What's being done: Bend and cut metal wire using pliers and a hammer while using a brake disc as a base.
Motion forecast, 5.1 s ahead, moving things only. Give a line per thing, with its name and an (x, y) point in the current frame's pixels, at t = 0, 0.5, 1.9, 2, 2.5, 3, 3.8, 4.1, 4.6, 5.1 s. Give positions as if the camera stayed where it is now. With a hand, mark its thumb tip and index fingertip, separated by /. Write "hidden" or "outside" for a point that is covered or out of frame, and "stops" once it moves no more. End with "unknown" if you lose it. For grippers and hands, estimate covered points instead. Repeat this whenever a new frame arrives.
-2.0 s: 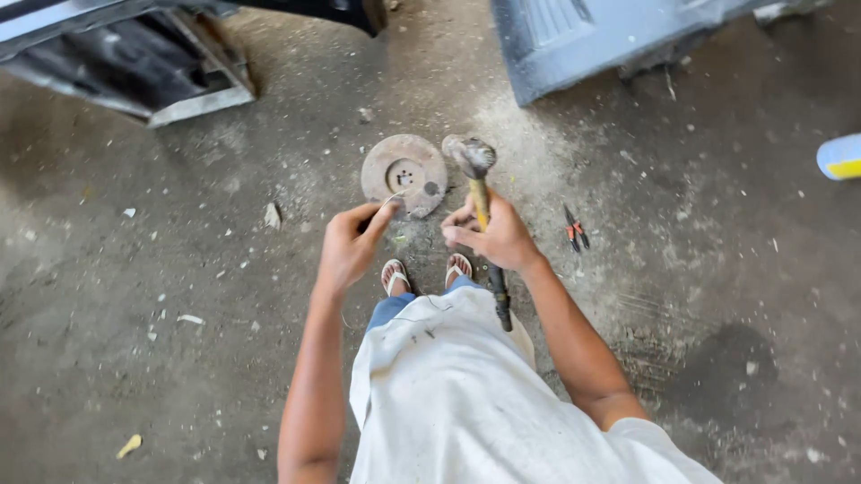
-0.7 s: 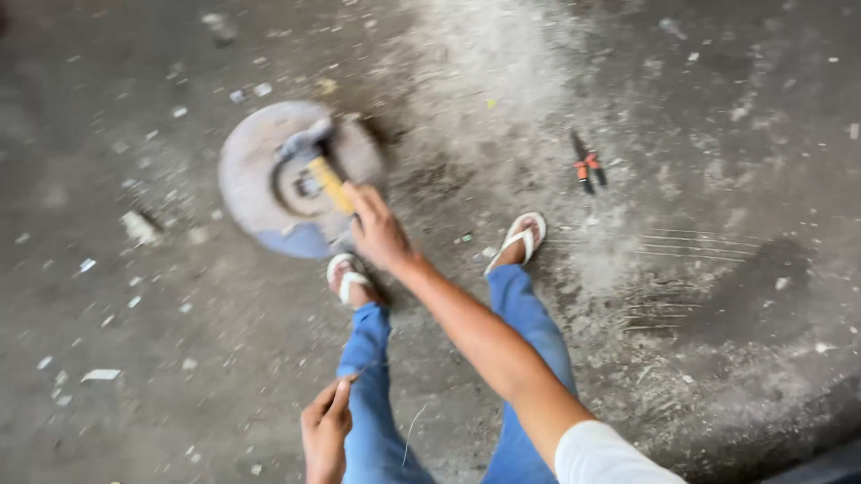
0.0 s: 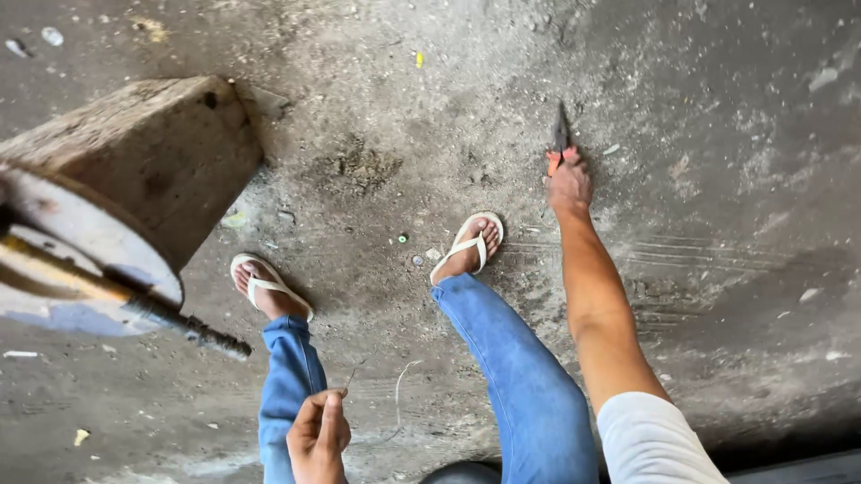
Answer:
orange and black long-nose pliers: (562, 151) (469, 278) outside outside outside outside outside outside outside outside
thin metal wire: (396, 423) (354, 413) outside outside outside outside outside outside outside outside
left hand: (334, 399)/(343, 397) (298, 414)/(311, 392) outside outside outside outside outside outside outside outside
right hand: (547, 169)/(569, 148) (443, 343)/(437, 329) outside outside outside outside outside outside outside outside

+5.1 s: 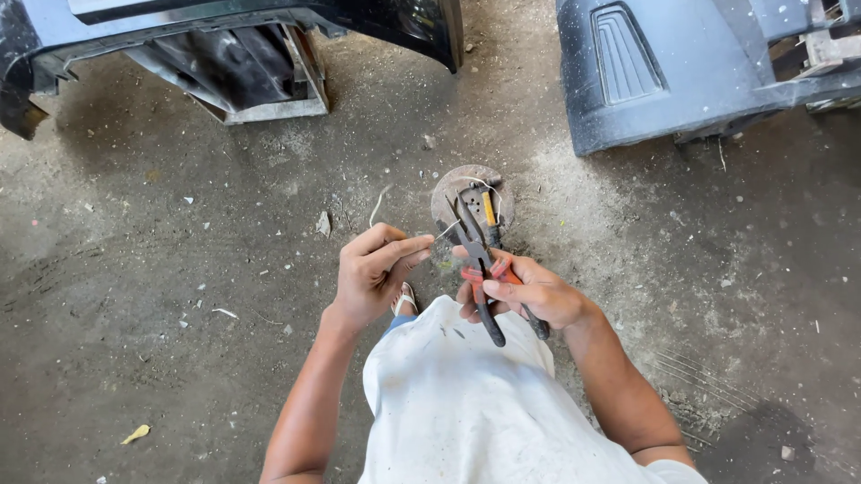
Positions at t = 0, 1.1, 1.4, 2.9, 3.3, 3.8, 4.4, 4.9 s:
orange and black long-nose pliers: (483, 265) (475, 258) (476, 255) (467, 244) (491, 240) (491, 242) (486, 246) (469, 263)
thin metal wire: (449, 229) (418, 197) (388, 200) (321, 218) (348, 157) (354, 147) (350, 142) (368, 163)
left hand: (423, 255)/(428, 239) (415, 260)/(418, 246) (418, 263)/(420, 249) (435, 240)/(432, 240) (461, 204)/(455, 209) (466, 202)/(459, 206) (472, 197)/(458, 205) (472, 227)/(462, 232)
right hand: (489, 285)/(459, 254) (467, 284)/(452, 259) (473, 272)/(463, 246) (466, 268)/(467, 229) (482, 250)/(480, 221) (483, 250)/(476, 243) (475, 255)/(474, 238) (457, 278)/(470, 283)

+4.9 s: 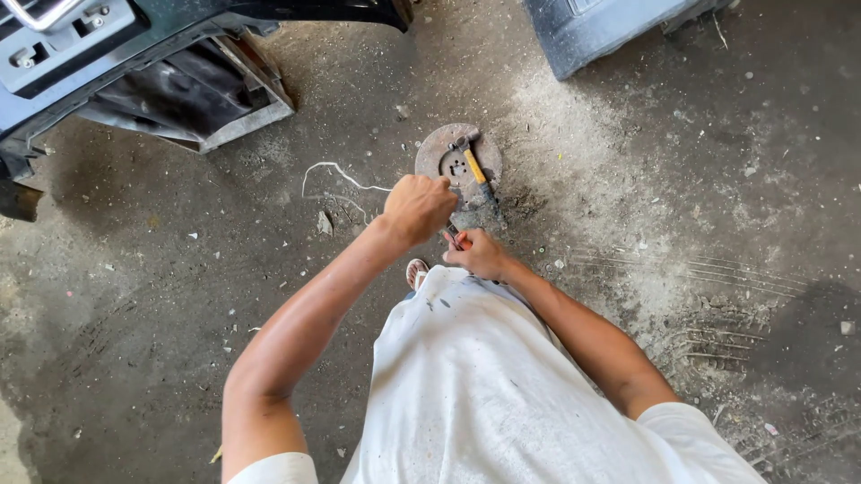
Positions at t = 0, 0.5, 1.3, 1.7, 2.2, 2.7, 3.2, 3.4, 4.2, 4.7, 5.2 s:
orange and black long-nose pliers: (453, 237) (451, 243) (511, 223) (539, 248) (531, 254) (468, 230) (461, 226) (465, 211) (471, 232) (470, 229) (474, 236)
thin metal wire: (320, 164) (333, 171) (388, 241) (390, 261) (418, 232) (428, 247) (338, 239) (330, 172) (339, 151) (342, 145) (444, 206)
left hand: (441, 203)/(433, 211) (455, 204)/(449, 212) (377, 207)/(373, 205) (380, 220)/(376, 216) (395, 219)/(394, 213) (416, 217)/(414, 212) (424, 227)/(425, 219) (422, 228)/(427, 202) (424, 245)/(438, 210) (421, 247)/(437, 218) (425, 221)/(425, 209)
right hand: (444, 255)/(459, 257) (438, 259)/(456, 262) (504, 238)/(507, 228) (533, 260)/(535, 259) (523, 270)/(524, 263) (466, 253)/(459, 240) (463, 240)/(457, 213) (459, 233)/(453, 215) (467, 250)/(453, 235) (457, 243)/(455, 229) (466, 253)/(450, 226)

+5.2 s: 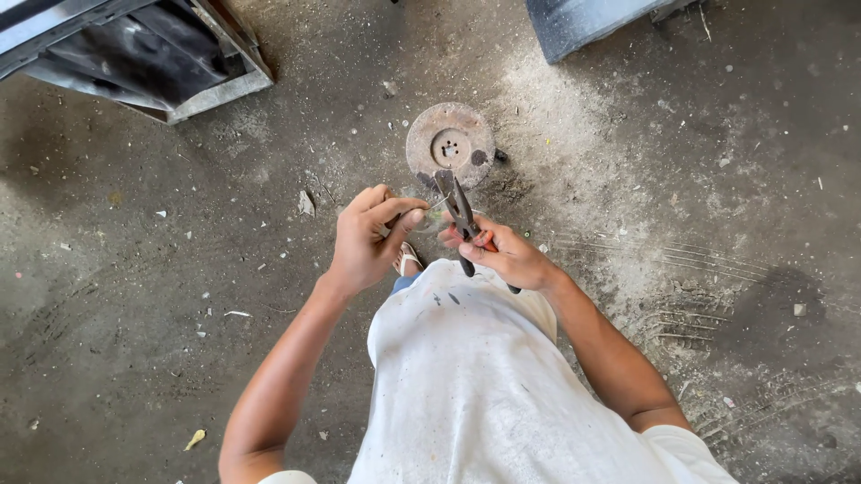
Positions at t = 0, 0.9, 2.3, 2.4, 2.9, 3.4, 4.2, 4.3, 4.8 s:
orange and black long-nose pliers: (470, 231) (460, 217) (446, 223) (443, 223) (465, 229) (484, 232) (468, 224) (468, 225) (467, 245)
thin metal wire: (440, 200) (429, 198) (547, 299) (543, 305) (551, 297) (560, 294) (551, 319) (549, 329) (526, 377)
left hand: (422, 218)/(422, 205) (403, 203)/(415, 209) (427, 206)/(424, 202) (428, 201)/(421, 210) (444, 188)/(436, 208) (473, 186)/(462, 204) (417, 189)/(441, 196) (413, 191)/(438, 200) (409, 208)/(433, 214)
right hand: (461, 249)/(444, 220) (447, 236)/(434, 198) (435, 236)/(432, 205) (433, 241)/(434, 203) (453, 267)/(456, 247) (470, 254)/(475, 254) (468, 256)/(454, 229) (466, 258)/(453, 233) (471, 279)/(446, 241)

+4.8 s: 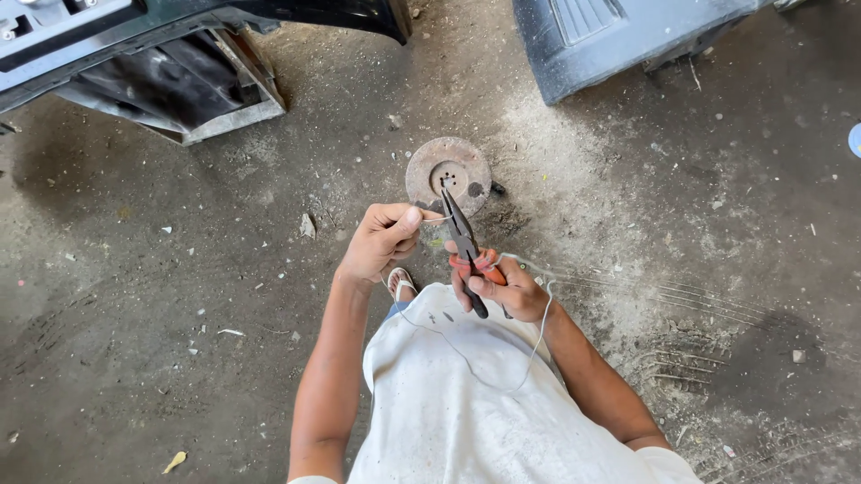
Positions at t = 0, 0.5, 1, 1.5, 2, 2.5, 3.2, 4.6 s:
orange and black long-nose pliers: (468, 251) (461, 230) (455, 242) (439, 237) (441, 234) (447, 235) (448, 239) (449, 243)
thin metal wire: (522, 380) (547, 293) (556, 289) (553, 280) (569, 275) (584, 252) (589, 258) (544, 288)
left hand: (414, 213)/(437, 221) (406, 200)/(423, 213) (401, 210)/(422, 220) (386, 206)/(409, 216) (401, 209)/(418, 223) (405, 213)/(421, 234) (408, 218)/(420, 241) (397, 218)/(402, 224)
right hand: (471, 283)/(448, 248) (459, 253)/(455, 226) (454, 271)/(435, 240) (443, 266)/(424, 240) (442, 266)/(431, 232) (443, 265)/(433, 225) (452, 259)/(441, 221) (451, 272)/(439, 247)

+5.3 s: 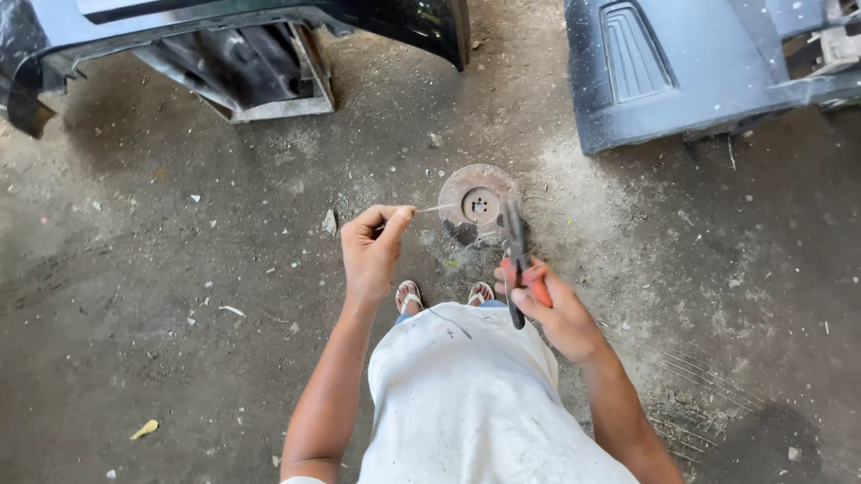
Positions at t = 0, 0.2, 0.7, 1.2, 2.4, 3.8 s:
orange and black long-nose pliers: (521, 263) (558, 251) (477, 280) (478, 279) (490, 281) (475, 278)
thin metal wire: (433, 208) (422, 204) (451, 218) (469, 232) (391, 144) (487, 173)
left hand: (405, 211)/(413, 215) (392, 212)/(399, 219) (426, 232)/(424, 243) (448, 251)/(444, 251) (409, 268)/(452, 246) (434, 192)/(440, 175)
right hand: (518, 294)/(510, 261) (549, 282)/(545, 246) (484, 313)/(470, 288) (482, 309)/(468, 288) (485, 318)/(471, 288) (477, 303)/(468, 269)

